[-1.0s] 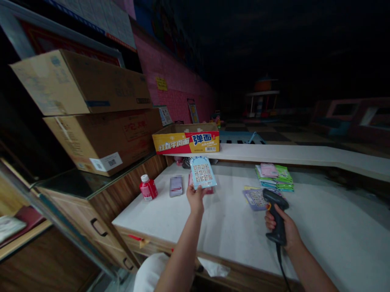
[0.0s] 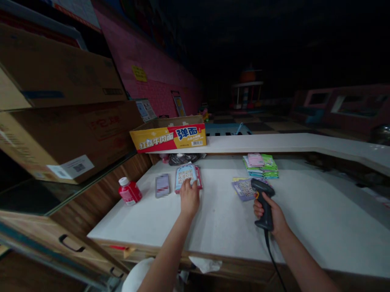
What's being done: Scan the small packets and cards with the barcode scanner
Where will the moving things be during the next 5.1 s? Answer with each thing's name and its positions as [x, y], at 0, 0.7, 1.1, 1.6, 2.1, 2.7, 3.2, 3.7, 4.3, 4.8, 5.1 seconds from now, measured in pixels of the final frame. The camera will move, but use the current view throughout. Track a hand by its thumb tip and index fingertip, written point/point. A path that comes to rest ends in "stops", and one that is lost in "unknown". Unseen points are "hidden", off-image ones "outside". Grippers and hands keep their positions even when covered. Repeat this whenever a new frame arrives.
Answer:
black barcode scanner: [264, 203] [265, 200] [268, 201] [264, 203] [248, 212] [248, 213] [243, 207] [266, 206] stops
purple sticker card: [244, 190] [246, 187] [243, 190] [215, 171] [214, 171] [215, 171] [215, 171] [216, 171] [199, 173] [187, 175] [186, 177]
left hand: [197, 191]/[198, 182] [245, 194]/[235, 180] [235, 186]/[230, 186] [214, 184]/[211, 182] stops
right hand: [260, 193]/[257, 198] [263, 190]/[260, 196] [267, 192]/[263, 199] [261, 194]/[256, 198] [237, 204]/[242, 207] [238, 208]/[242, 210] [232, 202]/[238, 205] [260, 198]/[255, 200] stops

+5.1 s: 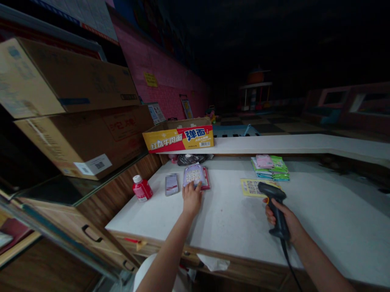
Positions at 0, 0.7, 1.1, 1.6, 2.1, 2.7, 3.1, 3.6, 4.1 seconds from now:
black barcode scanner: [277, 208] [277, 204] [277, 202] [280, 204] [272, 208] [256, 213] [256, 214] [262, 212] [280, 207]
yellow sticker card: [255, 187] [255, 187] [261, 185] [251, 190] [223, 171] stops
left hand: [201, 192]/[201, 182] [242, 188]/[243, 181] [246, 190]/[244, 181] [235, 187]/[232, 186] [218, 183]/[215, 185] stops
right hand: [270, 200]/[266, 202] [272, 194]/[268, 198] [273, 192]/[268, 198] [276, 195]/[270, 198] [265, 198]/[261, 201] [245, 206]/[249, 211] [245, 206]/[250, 212] [251, 203]/[254, 207] [274, 198]/[268, 200]

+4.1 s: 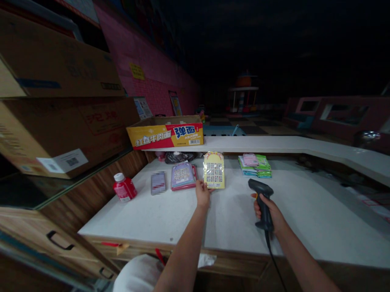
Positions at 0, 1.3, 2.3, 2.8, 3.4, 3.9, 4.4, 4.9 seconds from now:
yellow sticker card: [214, 170] [182, 174] stops
small pink packet: [249, 159] [249, 159] [249, 159] [249, 159] [249, 159] [249, 154] [250, 158] [226, 171]
left hand: [207, 180]/[204, 183] [185, 184]/[185, 179] [186, 185]/[183, 179] [186, 186]/[183, 180] [220, 177]/[223, 173] [254, 158]/[242, 157] [250, 160]/[245, 160] [224, 172]/[221, 174]
right hand: [259, 194]/[253, 196] [258, 195]/[254, 197] [260, 191]/[256, 194] [259, 191]/[255, 193] [261, 188]/[256, 190] [266, 187]/[260, 190] [266, 186]/[261, 190] [258, 189]/[254, 192]

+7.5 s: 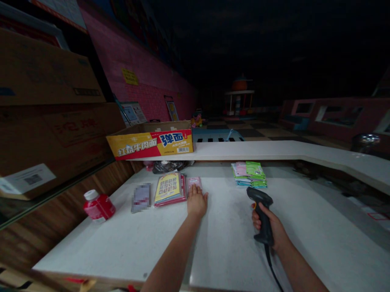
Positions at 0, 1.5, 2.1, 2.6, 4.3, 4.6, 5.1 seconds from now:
black barcode scanner: [263, 213] [278, 210] [268, 215] [261, 230] [263, 212] stops
small green packet: [254, 169] [256, 169] [221, 185] hidden hidden [198, 182] [193, 181]
left hand: [206, 193]/[201, 186] [250, 169]/[247, 168] [216, 189]/[214, 190] unknown
right hand: [258, 203]/[254, 207] [274, 197]/[271, 204] [260, 202]/[258, 206] [246, 221]/[251, 226] [257, 203]/[254, 206] stops

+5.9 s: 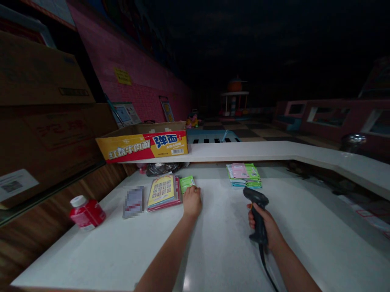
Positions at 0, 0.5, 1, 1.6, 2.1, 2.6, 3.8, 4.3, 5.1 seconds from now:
black barcode scanner: [258, 213] [260, 211] [259, 211] [258, 214] [249, 221] [250, 224] [260, 214] stops
small pink packet: [239, 171] [239, 171] [237, 165] [215, 184] [212, 187] [212, 187] [190, 179] [190, 186] [186, 182]
left hand: [198, 194]/[201, 191] [235, 170]/[231, 167] [240, 171]/[231, 169] [215, 187]/[209, 187] [210, 190]/[206, 189] [210, 191]/[207, 188] [185, 183]/[186, 179] [184, 185]/[184, 184] [191, 189]/[194, 186]
right hand: [252, 203]/[249, 206] [255, 199]/[250, 204] [257, 197]/[250, 203] [253, 202]/[249, 206] [238, 212]/[240, 215] [237, 215]/[243, 222] [254, 203]/[251, 206] stops

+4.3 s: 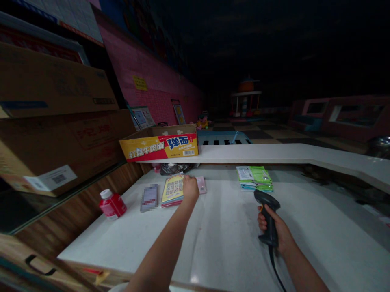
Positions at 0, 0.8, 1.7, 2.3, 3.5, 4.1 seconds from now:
black barcode scanner: [269, 217] [267, 215] [267, 213] [268, 215] [259, 224] [265, 214]
small pale blue packet: [245, 173] [245, 173] [244, 171] [227, 192] stops
left hand: [195, 184]/[195, 182] [201, 188]/[204, 185] [238, 174]/[237, 176] [216, 189]/[217, 191] [218, 191]/[222, 191] [219, 190]/[220, 189]
right hand: [263, 205]/[260, 209] [262, 204]/[259, 208] [263, 199]/[259, 205] [262, 203]/[259, 207] [246, 215]/[251, 222] [261, 204]/[258, 207]

